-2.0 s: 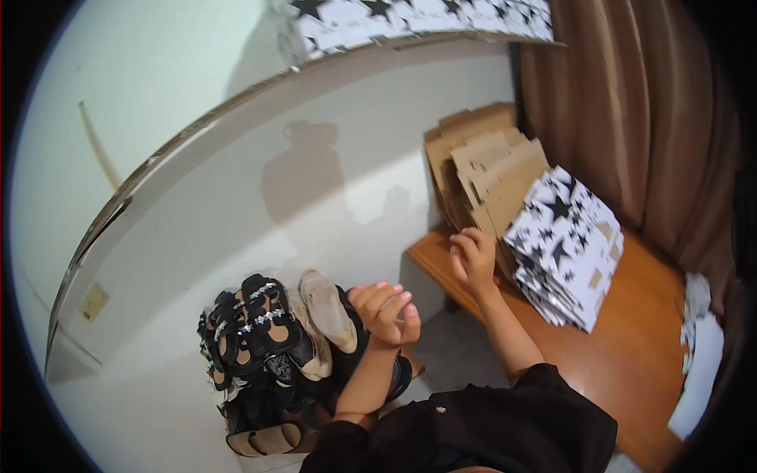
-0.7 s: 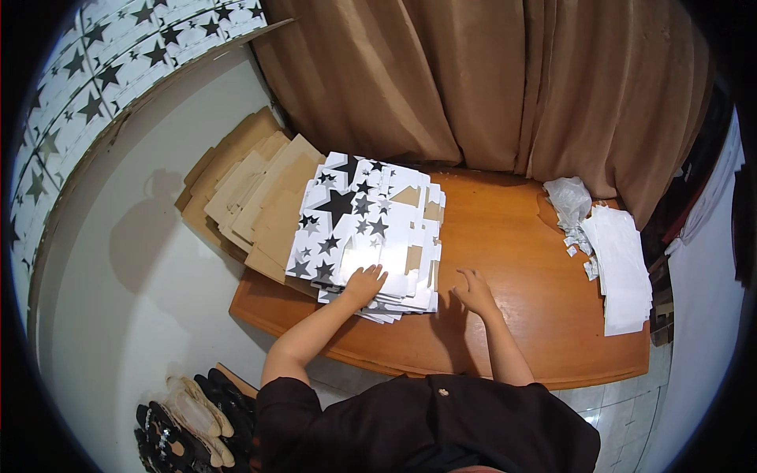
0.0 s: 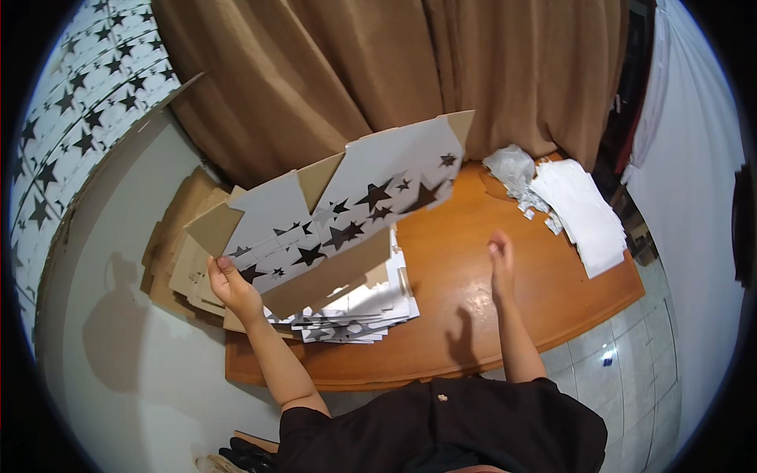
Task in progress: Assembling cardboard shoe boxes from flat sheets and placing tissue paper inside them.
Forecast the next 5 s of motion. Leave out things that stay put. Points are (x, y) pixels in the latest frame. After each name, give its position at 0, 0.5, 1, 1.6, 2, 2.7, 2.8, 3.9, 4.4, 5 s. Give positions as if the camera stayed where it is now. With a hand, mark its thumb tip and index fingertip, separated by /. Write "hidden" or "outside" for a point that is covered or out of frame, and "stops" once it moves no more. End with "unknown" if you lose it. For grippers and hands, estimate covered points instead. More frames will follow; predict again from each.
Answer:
star-patterned shoe box: (337, 213) (493, 249) (524, 263) (485, 277) (486, 278) (512, 274) (518, 274) (495, 289) stops
left hand: (224, 258)/(234, 250) (383, 231)/(390, 223) (442, 224)/(447, 219) (394, 247)/(403, 255) (413, 248)/(424, 258) (438, 241)/(438, 231) (505, 258)/(503, 241) (482, 320)/(475, 290) (424, 281)/(411, 262) (456, 285)/(430, 258)
right hand: (492, 248)/(495, 232) (594, 248)/(571, 234) (578, 274)/(561, 268) (551, 265)/(538, 263) (538, 274)/(532, 273) (572, 283)/(574, 266) (554, 291)/(567, 270) (530, 303)/(530, 288) (539, 300)/(536, 290) (531, 311)/(550, 295)

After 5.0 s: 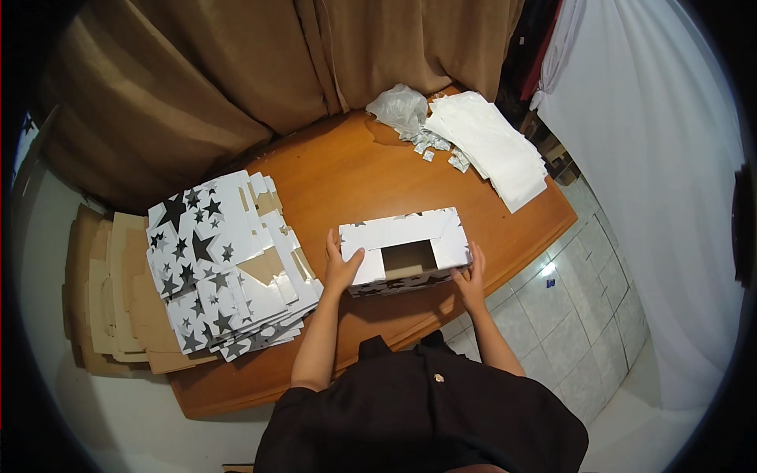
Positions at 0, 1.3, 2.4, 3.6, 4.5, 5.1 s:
star-patterned shoe box: (405, 251) (405, 239) (386, 251) (400, 218) (411, 206) (411, 206)
white tissue paper sheet: (491, 147) (491, 147) (491, 147) (491, 147) (497, 186) (560, 189)
left hand: (364, 254)/(328, 230) (296, 284)/(284, 263) (335, 212)/(329, 198) (380, 266)/(372, 271) (463, 227)/(463, 224) (531, 182)/(529, 175)
right hand: (455, 267)/(473, 244) (361, 268)/(357, 252) (463, 266)/(465, 255) (481, 218)/(478, 211) (497, 235)/(498, 231) (595, 206)/(620, 198)

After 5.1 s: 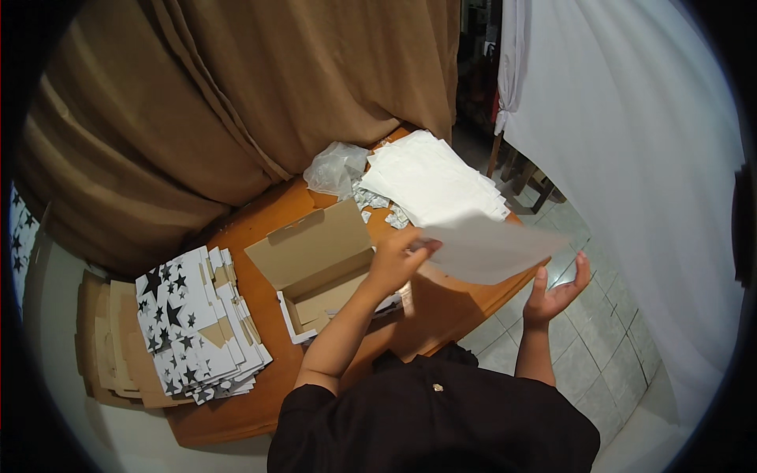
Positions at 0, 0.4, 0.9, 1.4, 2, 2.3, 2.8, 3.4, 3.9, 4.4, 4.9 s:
white tissue paper sheet: (487, 248) (351, 226) (331, 286) (341, 291) (342, 304) (338, 300) (331, 291) (328, 294) (340, 298) stops
small silica gel packet: hidden hidden hidden hidden hidden hidden hidden (403, 233) (331, 287) (345, 282) hidden
small silica gel packet: hidden hidden hidden hidden (387, 218) (388, 229) (394, 246) (399, 280) stops
left hand: (435, 252)/(434, 242) (299, 250)/(301, 246) (287, 278)/(270, 271) (361, 302)/(363, 281) (361, 309)/(365, 299) (350, 303)/(353, 300) (319, 316)/(319, 316) (324, 325)/(323, 318) (324, 318)/(322, 317) (322, 302)/(318, 297) (325, 326)/(327, 319)
right hand: (531, 269)/(570, 253) (421, 289)/(419, 271) (384, 308)/(396, 310) (401, 296)/(407, 282) (396, 239)/(397, 222) (397, 241)/(398, 233) (402, 249)/(404, 245) (409, 236)/(406, 236) (342, 293)/(340, 290) (356, 284)/(352, 280) (362, 306)/(362, 308)

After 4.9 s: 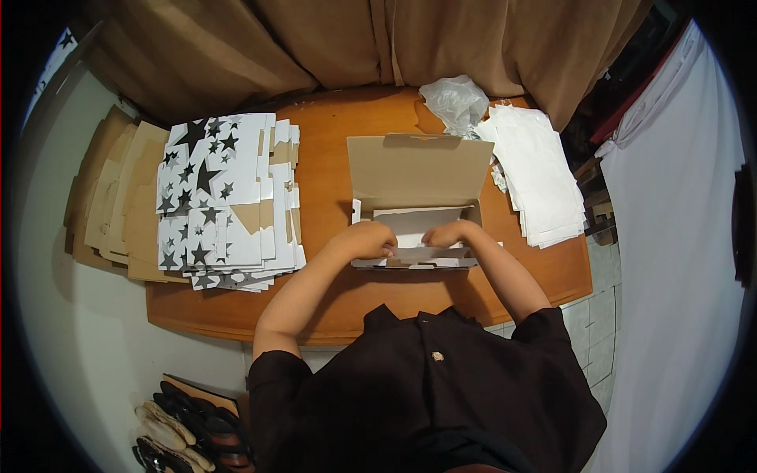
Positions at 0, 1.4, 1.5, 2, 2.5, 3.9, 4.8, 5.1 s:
star-patterned shoe box: (416, 207) (416, 207) (416, 207) (416, 213) (415, 236) (414, 225) (411, 220) (412, 219)
small silica gel packet: hidden (423, 227) (412, 238) (412, 233) (412, 233) hidden hidden hidden
left hand: (389, 256)/(391, 249) (388, 257)/(385, 251) (390, 255)/(385, 250) (382, 274)/(378, 260) (371, 272)/(376, 268) (344, 220)/(341, 207) (394, 254)/(390, 241) (389, 254)/(389, 242)
right hand: (426, 249)/(421, 250) (429, 235)/(424, 226) (421, 238)/(416, 226) (482, 164)/(503, 146) (465, 220)/(486, 202) (482, 221)/(485, 206) (448, 256)/(451, 241) (447, 256)/(446, 242)

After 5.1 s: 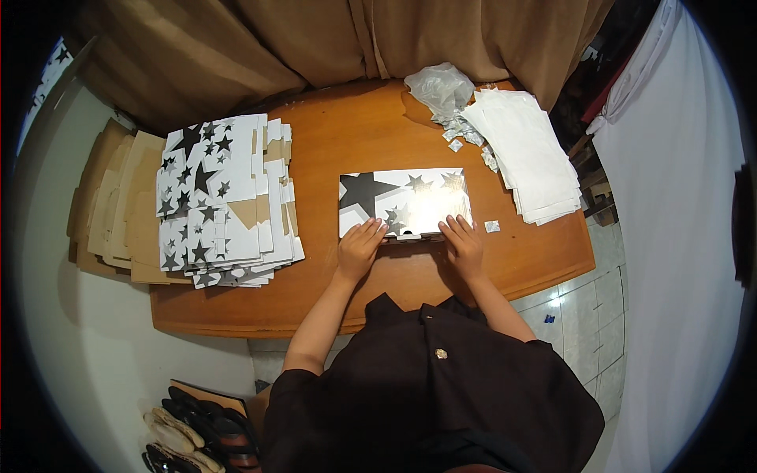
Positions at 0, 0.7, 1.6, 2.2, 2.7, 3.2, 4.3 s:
star-patterned shoe box: (405, 203) (403, 202) (396, 223) (375, 304) (211, 423) hidden hidden
left hand: (385, 240)/(383, 227) (396, 236)/(389, 226) (408, 278)/(374, 257) (404, 365)/(353, 347) (321, 456)/outside unknown
right hand: (443, 238)/(441, 224) (415, 236)/(416, 229) (447, 226)/(455, 210) (433, 334)/(440, 289) (321, 414)/(312, 407) unknown

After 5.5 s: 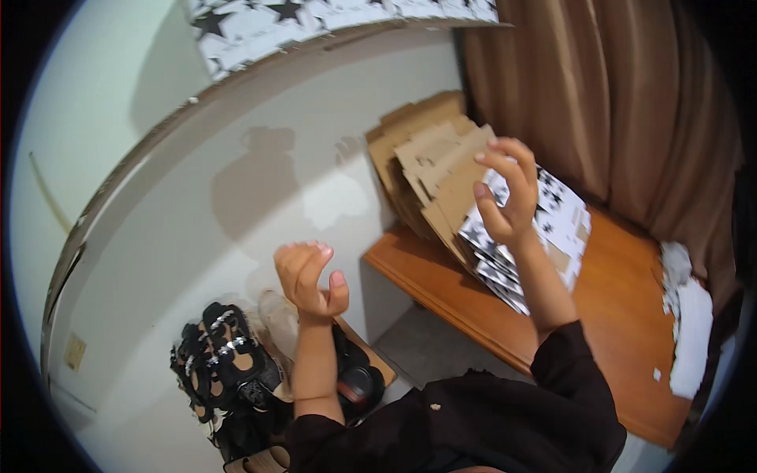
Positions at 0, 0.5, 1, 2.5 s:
star-patterned shoe box: (546, 225) (542, 228) (548, 226) (641, 291)
left hand: (338, 267)/(328, 249) (471, 331)/(469, 316) (523, 301)/(527, 277) (584, 258)/(586, 242)
right hand: (478, 188)/(477, 163) (524, 301)/(541, 276) (532, 299)/(536, 282) (673, 346)/(669, 333)

